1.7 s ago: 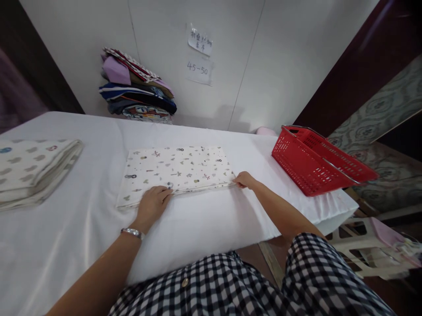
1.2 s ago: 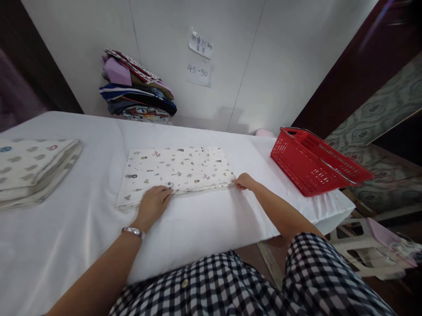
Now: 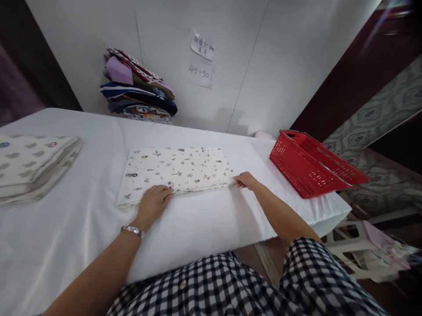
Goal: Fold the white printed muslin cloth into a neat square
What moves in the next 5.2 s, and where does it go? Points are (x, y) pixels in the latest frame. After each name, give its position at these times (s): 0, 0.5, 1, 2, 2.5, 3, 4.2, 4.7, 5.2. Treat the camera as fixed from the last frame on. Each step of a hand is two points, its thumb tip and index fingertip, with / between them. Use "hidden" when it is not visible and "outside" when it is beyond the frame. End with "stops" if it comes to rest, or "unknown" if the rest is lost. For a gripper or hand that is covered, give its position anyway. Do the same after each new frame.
left hand: (171, 194)/(174, 192) (172, 194)/(174, 192) (171, 193)/(174, 192) (172, 193)/(174, 192) (172, 193)/(174, 192) (172, 194)/(173, 192) (191, 195)/(192, 194) (192, 193)/(193, 196) (200, 193)/(201, 191)

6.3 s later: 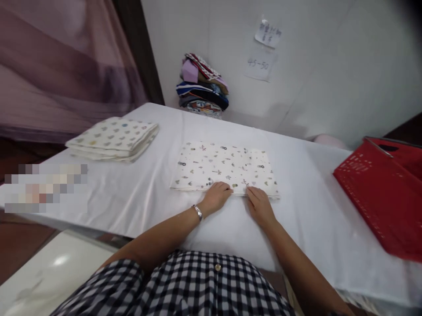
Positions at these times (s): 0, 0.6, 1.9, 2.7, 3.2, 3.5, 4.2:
left hand: (231, 194)/(233, 194) (172, 190)/(174, 183) (172, 190)/(168, 179) (171, 189)/(169, 181) (169, 189)/(168, 180) (167, 186)/(167, 180) (167, 186)/(167, 176)
right hand: (248, 199)/(243, 191) (236, 202)/(233, 192) (175, 186)/(172, 186) (177, 185)/(173, 186) (175, 187)/(174, 189) (174, 191)/(173, 191) (262, 196)/(258, 192)

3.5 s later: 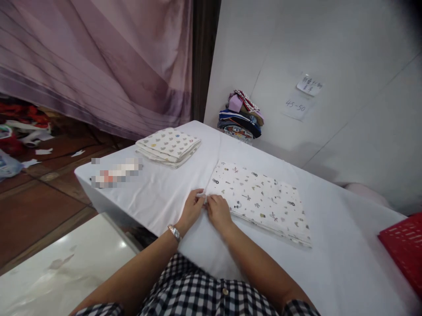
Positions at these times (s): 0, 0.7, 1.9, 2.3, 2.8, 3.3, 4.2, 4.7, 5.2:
left hand: (204, 197)/(204, 191) (203, 197)/(203, 187) (249, 178)/(245, 169) unknown
right hand: (208, 203)/(206, 203) (295, 236)/(289, 230) (252, 180)/(255, 173) (270, 183)/(275, 179) (278, 190)/(282, 186) (305, 226)/(307, 219) (285, 227)/(280, 220) (258, 221)/(253, 216) (282, 234)/(275, 224)

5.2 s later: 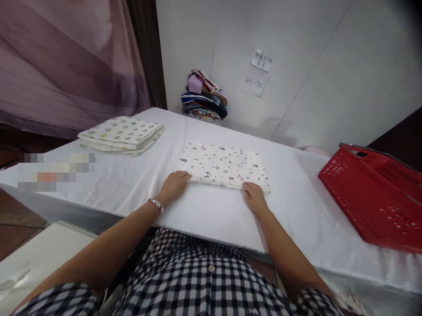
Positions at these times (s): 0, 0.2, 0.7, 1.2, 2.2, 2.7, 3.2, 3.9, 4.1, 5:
left hand: (185, 182)/(192, 177) (201, 184)/(203, 179) (212, 182)/(213, 181) (217, 181)/(217, 184) (218, 184)/(220, 184) (221, 185)/(221, 183) (234, 185)/(234, 185) stops
right hand: (247, 191)/(241, 185) (237, 188)/(233, 183) (230, 184)/(225, 182) (229, 186)/(225, 184) (231, 187)/(226, 183) (254, 186)/(250, 184) (249, 186)/(246, 184) (257, 186)/(253, 184) (275, 189)/(271, 185) (268, 187)/(262, 184)

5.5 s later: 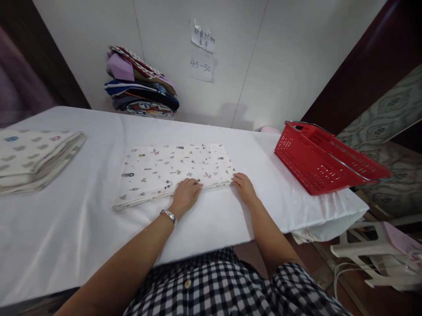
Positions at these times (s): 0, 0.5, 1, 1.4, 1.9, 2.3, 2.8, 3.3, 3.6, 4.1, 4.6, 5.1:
left hand: (200, 188)/(203, 187) (200, 188)/(203, 187) (199, 188)/(203, 187) (200, 188)/(203, 188) (200, 189)/(203, 188) (200, 189)/(204, 189) (176, 194)/(178, 195) (122, 200)/(126, 202) (117, 196)/(115, 197) (123, 198)/(118, 203) (125, 191)/(120, 194) (127, 191)/(123, 200)
right hand: (235, 181)/(230, 180) (242, 179)/(239, 174) (237, 179)/(232, 178) (235, 180)/(232, 180) (235, 178)/(238, 170) (236, 178)/(237, 170) (236, 177)/(231, 169) (213, 190)/(212, 180) (199, 192)/(196, 181) (185, 200)/(182, 188) (186, 195)/(183, 186) (198, 171)/(197, 165)

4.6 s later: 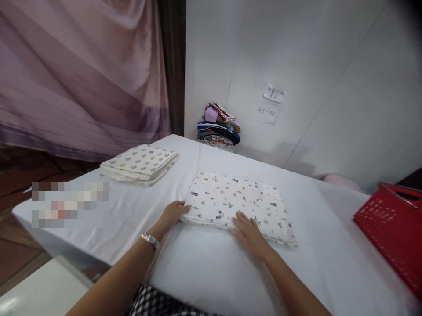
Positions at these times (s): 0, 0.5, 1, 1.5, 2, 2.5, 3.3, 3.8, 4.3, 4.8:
white muslin cloth with small cartoon prints: (236, 202) (236, 202) (236, 202) (235, 198) (234, 191) (232, 163) (242, 171) (257, 119) (229, 225) (228, 195)
left hand: (193, 206)/(188, 205) (193, 206)/(188, 211) (194, 204)/(190, 210) (195, 203)/(192, 209) (196, 204)/(196, 208) (196, 149)/(194, 150) (214, 96)/(206, 98) (233, 68)/(223, 64) (190, 263)/(193, 256) (213, 169)/(208, 169)
right hand: (234, 231)/(232, 218) (249, 207)/(248, 200) (227, 179)/(228, 172) (213, 180)/(213, 176) (208, 170)/(209, 168) (241, 119)/(241, 118) (288, 105)/(284, 109) (314, 103)/(312, 98) (279, 280)/(274, 276) (253, 180)/(253, 181)

